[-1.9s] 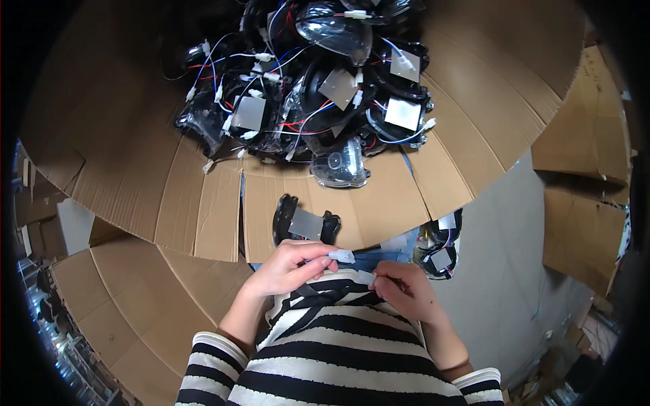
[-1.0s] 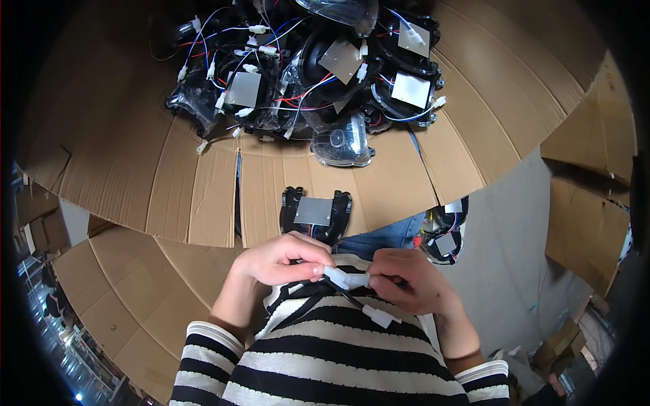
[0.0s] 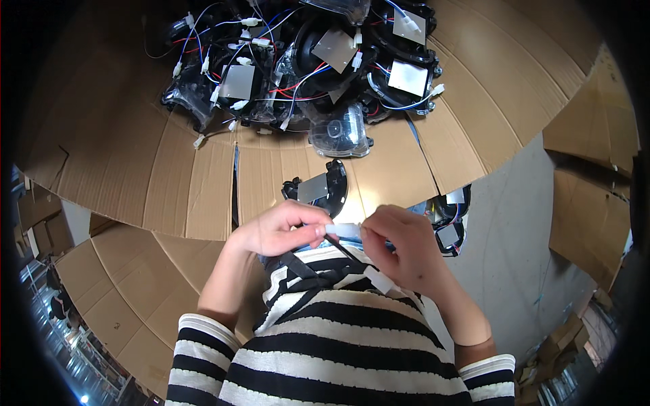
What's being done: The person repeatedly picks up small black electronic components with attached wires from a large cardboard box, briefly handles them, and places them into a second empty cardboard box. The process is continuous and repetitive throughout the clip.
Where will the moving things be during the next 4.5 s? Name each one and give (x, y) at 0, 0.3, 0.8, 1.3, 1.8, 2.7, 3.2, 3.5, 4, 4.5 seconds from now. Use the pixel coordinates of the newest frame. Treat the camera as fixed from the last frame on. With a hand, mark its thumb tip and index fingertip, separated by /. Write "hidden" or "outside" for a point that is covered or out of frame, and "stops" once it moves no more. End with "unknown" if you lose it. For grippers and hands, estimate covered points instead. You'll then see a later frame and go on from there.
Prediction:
black lamp unit with wires: (317, 190) (312, 187) (305, 197) (305, 187) (305, 184) (208, 251) hidden hidden hidden hidden
black lamp unit with wires: (329, 52) (329, 52) (329, 52) (329, 52) (329, 52) (329, 52) (329, 52) (329, 52) (329, 52) (326, 77)
white test connector plug: (351, 231) (381, 214) (377, 271) (362, 271) (352, 265) (392, 258) (365, 275) (361, 265) (371, 258) (363, 262)
left hand: (324, 231)/(333, 238) (304, 227)/(319, 219) (302, 249)/(310, 243) (307, 251)/(309, 244) (304, 241)/(304, 232) (94, 336)/(86, 324) (144, 234)/(143, 231) (193, 170)/(202, 160) (307, 105)/(295, 83) (304, 81)/(320, 76)
right hand: (368, 239)/(375, 235) (394, 225)/(396, 225) (392, 271)/(393, 273) (374, 273)/(372, 283) (369, 266)/(366, 279) (403, 262)/(401, 259) (370, 279)/(369, 269) (369, 266)/(367, 259) (380, 262)/(380, 256) (380, 266)/(379, 260)

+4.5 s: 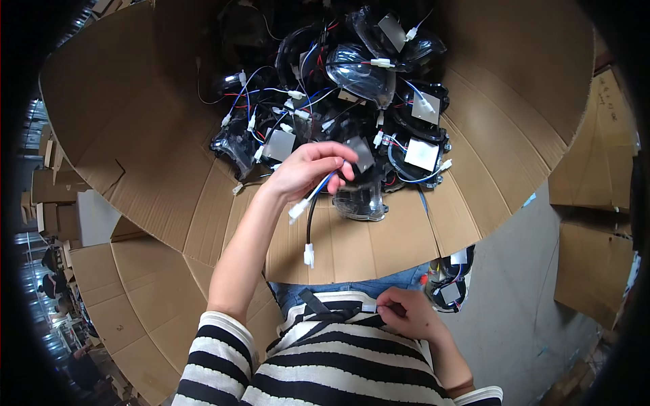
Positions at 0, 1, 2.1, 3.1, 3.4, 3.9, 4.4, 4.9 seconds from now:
black lamp unit with wires: (353, 157) (340, 252) (337, 234) (319, 245) (315, 245) (323, 256) (310, 267) (304, 265)
white test connector plug: (370, 308) (381, 310) (406, 273) (378, 316) (369, 331) (367, 334) (338, 328) (337, 324)
left hand: (337, 161)/(349, 157) (344, 303)/(349, 312) (345, 258)/(367, 250) (331, 318)/(356, 297) (325, 335)/(349, 314) (321, 339)/(343, 320) (311, 343)/(322, 326) (300, 336)/(308, 315)
right hand: (382, 311)/(383, 306) (391, 310)/(392, 306) (413, 279)/(412, 277) (392, 319)/(393, 317) (385, 330)/(386, 327) (380, 335)/(382, 332) (350, 330)/(351, 329) (351, 322)/(349, 318)

